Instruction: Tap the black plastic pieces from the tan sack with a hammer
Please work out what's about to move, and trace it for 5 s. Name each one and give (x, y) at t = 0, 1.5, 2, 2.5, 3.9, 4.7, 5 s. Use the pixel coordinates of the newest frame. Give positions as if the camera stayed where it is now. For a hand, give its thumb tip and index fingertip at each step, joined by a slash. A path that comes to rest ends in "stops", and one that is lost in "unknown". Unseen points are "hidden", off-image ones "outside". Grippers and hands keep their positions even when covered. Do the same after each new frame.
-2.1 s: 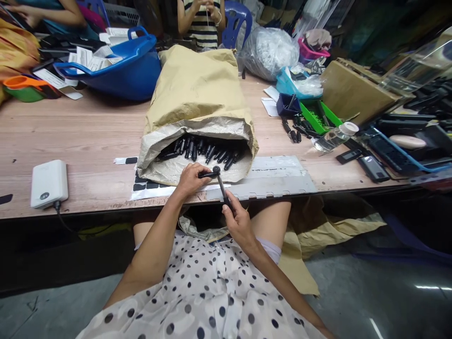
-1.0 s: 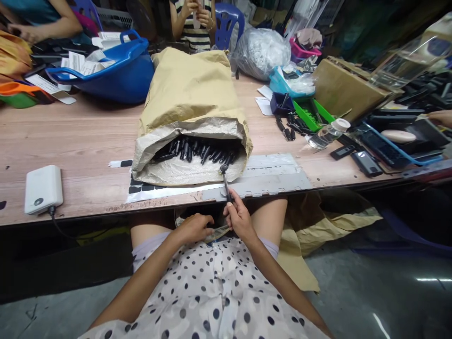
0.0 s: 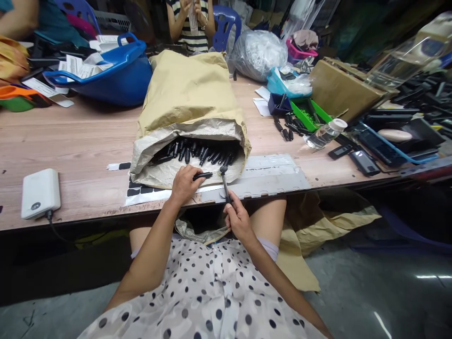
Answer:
small hammer with black handle: (227, 190) (227, 190) (227, 191) (226, 191) (228, 191) (216, 191) (219, 191)
black plastic piece: (202, 175) (204, 176) (210, 187) (211, 216) hidden hidden hidden
left hand: (202, 178)/(203, 176) (203, 178)/(205, 175) (208, 189)/(210, 191) (210, 218)/(210, 220) (201, 178)/(203, 175) stops
right hand: (224, 204)/(225, 189) (225, 205)/(226, 189) (225, 202)/(226, 189) (225, 203)/(224, 189) (226, 206)/(227, 191) (218, 208)/(215, 191) (219, 207)/(219, 191)

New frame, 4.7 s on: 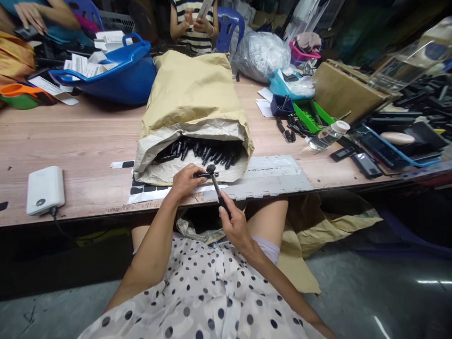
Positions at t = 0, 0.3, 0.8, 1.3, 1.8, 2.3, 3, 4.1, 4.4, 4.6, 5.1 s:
small hammer with black handle: (218, 191) (221, 191) (232, 190) stops
black plastic piece: (203, 175) (204, 175) (207, 174) (210, 218) hidden hidden hidden hidden hidden hidden hidden
black plastic piece: hidden hidden hidden hidden hidden (205, 160) (205, 175) (205, 173) (205, 180) (213, 211) hidden
left hand: (204, 178)/(205, 175) (203, 179)/(205, 174) (203, 176)/(204, 175) (209, 220)/(211, 220) (217, 189)/(218, 190) (202, 166)/(202, 163) (205, 176)/(206, 174) (205, 175)/(205, 175) (204, 179)/(204, 182) (211, 212)/(211, 213) (206, 191)/(207, 195)
right hand: (220, 208)/(217, 191) (221, 207)/(221, 191) (230, 201)/(231, 189) (230, 201)/(230, 189) (230, 201)/(229, 189) (229, 201)/(228, 189) (229, 206)/(228, 190) (229, 202)/(229, 189) stops

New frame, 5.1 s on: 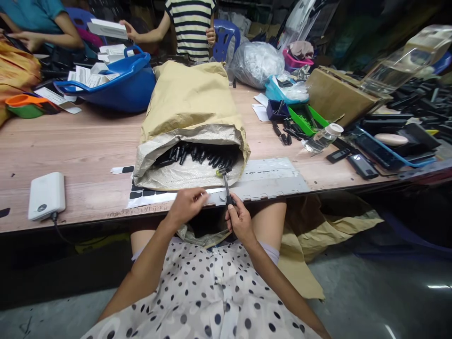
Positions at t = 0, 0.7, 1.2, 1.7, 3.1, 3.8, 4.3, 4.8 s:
small hammer with black handle: (228, 193) (226, 193) (227, 193) (227, 193) (225, 195) (216, 203) (231, 195) (229, 196)
black plastic piece: hidden hidden hidden (193, 173) (205, 184) (201, 184) (206, 195) (210, 203)
right hand: (226, 204)/(226, 192) (226, 206)/(226, 194) (226, 206)/(225, 193) (226, 205)/(225, 192) (228, 215)/(225, 198) (224, 219)/(218, 202) (228, 210)/(230, 196) (227, 210)/(228, 198)

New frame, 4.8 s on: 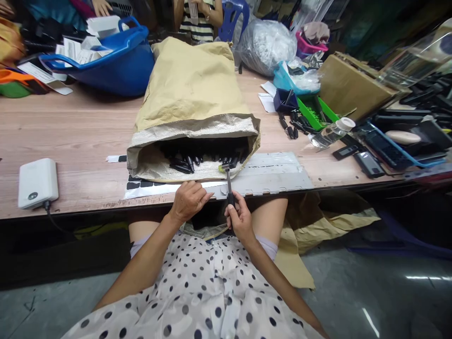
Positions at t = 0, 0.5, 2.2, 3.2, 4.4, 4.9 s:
black plastic piece: (210, 196) (215, 219) hidden hidden hidden hidden
black plastic piece: hidden hidden (174, 166) (174, 166) (177, 165) (207, 171)
left hand: (211, 194)/(203, 200) (217, 221)/(216, 221) (206, 175)/(206, 173) (207, 177)/(207, 173) (171, 169)/(175, 164) (203, 173)/(207, 169)

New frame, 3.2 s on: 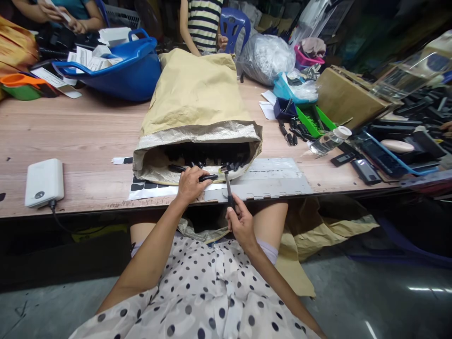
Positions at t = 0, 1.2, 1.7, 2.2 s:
black plastic piece: (177, 169) (179, 168) (209, 174) (206, 174)
left hand: (209, 180)/(209, 176) (174, 171)/(178, 167) (205, 177)/(209, 172) (206, 177)/(208, 173)

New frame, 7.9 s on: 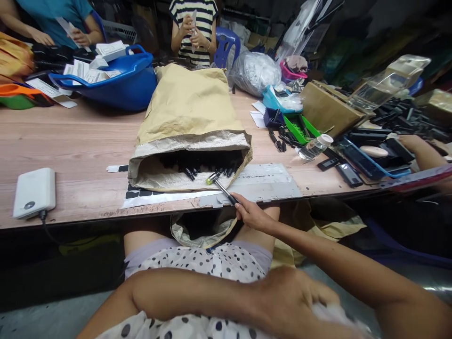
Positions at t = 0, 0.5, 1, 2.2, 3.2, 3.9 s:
small hammer with black handle: (226, 192) (226, 192) hidden (228, 192) (217, 197) (226, 196)

